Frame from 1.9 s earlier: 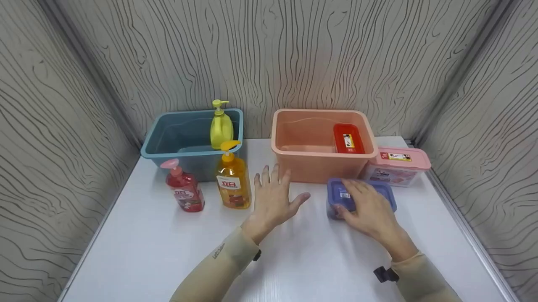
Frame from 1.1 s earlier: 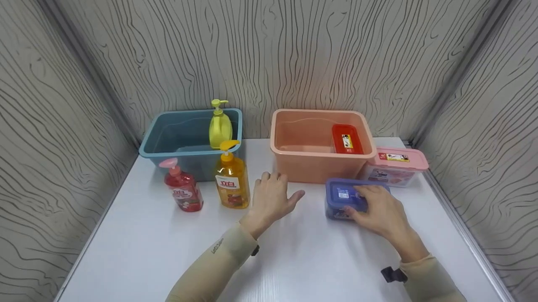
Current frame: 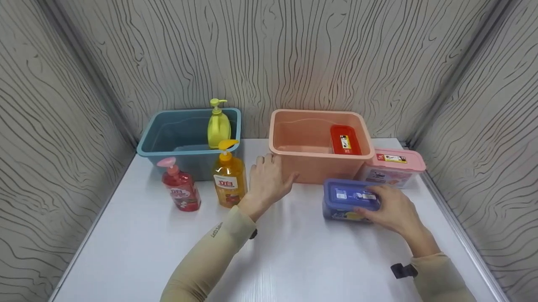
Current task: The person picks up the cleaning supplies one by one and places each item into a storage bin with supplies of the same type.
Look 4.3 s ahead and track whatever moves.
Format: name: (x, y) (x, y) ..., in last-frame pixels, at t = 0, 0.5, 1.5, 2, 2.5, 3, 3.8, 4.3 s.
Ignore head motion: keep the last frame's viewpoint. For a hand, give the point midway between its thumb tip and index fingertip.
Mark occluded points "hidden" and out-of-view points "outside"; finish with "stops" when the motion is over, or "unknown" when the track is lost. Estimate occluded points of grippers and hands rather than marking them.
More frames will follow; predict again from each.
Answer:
left hand: (296, 170) (295, 162) (289, 149) (289, 146) (291, 143) unknown

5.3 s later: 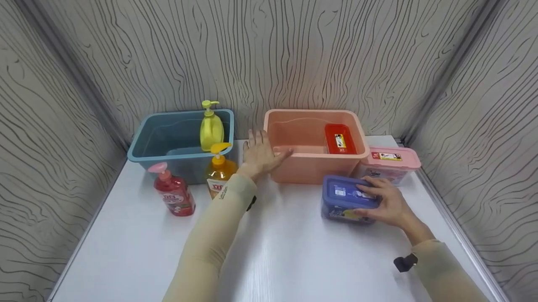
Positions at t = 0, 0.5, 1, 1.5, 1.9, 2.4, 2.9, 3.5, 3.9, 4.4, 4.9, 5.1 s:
blue laundry pod box: (352, 200) (354, 197) (352, 193) (351, 180) (347, 165) (339, 146) (330, 124) (315, 116) (306, 118) (299, 120) (299, 126) (300, 129)
right hand: (361, 205) (363, 202) (363, 197) (363, 186) (359, 170) (349, 152) (338, 127) (320, 120) (312, 121) (306, 124) (307, 130) (307, 131)

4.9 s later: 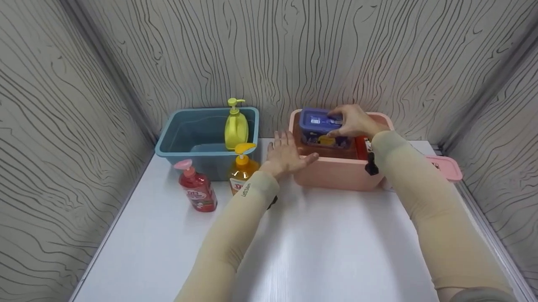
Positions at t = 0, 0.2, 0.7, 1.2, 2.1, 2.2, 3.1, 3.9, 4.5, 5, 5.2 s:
blue laundry pod box: (326, 128) (327, 131) (325, 137) (325, 139) stops
right hand: (334, 133) (334, 134) (331, 140) (331, 143) (332, 153) (332, 154) (334, 141) (342, 140) (364, 141) (388, 147) (395, 149)

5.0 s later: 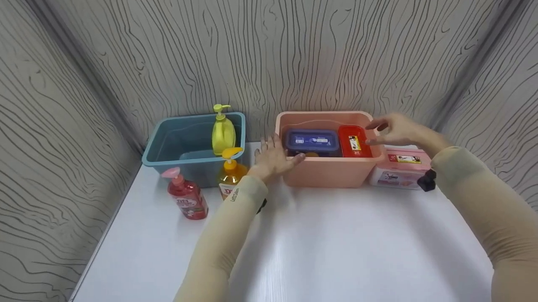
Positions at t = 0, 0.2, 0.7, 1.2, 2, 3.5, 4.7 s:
right hand: (371, 144) (378, 145) (396, 152) (407, 158) (411, 167) (409, 172) (412, 174)

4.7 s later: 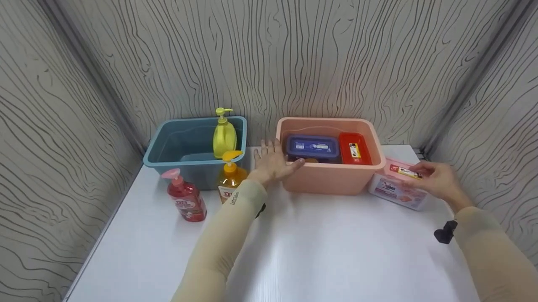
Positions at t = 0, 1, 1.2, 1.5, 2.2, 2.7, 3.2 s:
pink laundry pod box: (403, 183) (417, 179) (422, 178) (427, 172) (434, 162) (432, 150) (426, 139)
right hand: (411, 183) (429, 179) (433, 177) (440, 173) (446, 161) (445, 148) (438, 139)

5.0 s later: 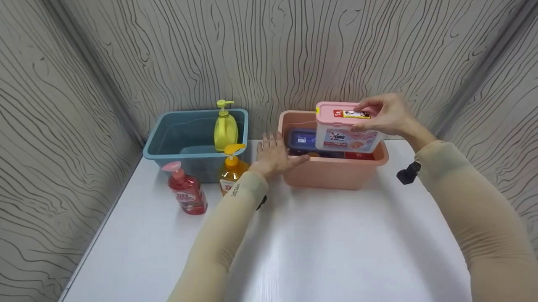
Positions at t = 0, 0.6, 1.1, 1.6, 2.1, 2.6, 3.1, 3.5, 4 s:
pink laundry pod box: (351, 127) (334, 135) (327, 139) (319, 140) (321, 142) (320, 142) (318, 144) stops
right hand: (358, 127) (341, 136) (335, 143) (328, 146) (329, 149) (328, 151) (326, 153) stops

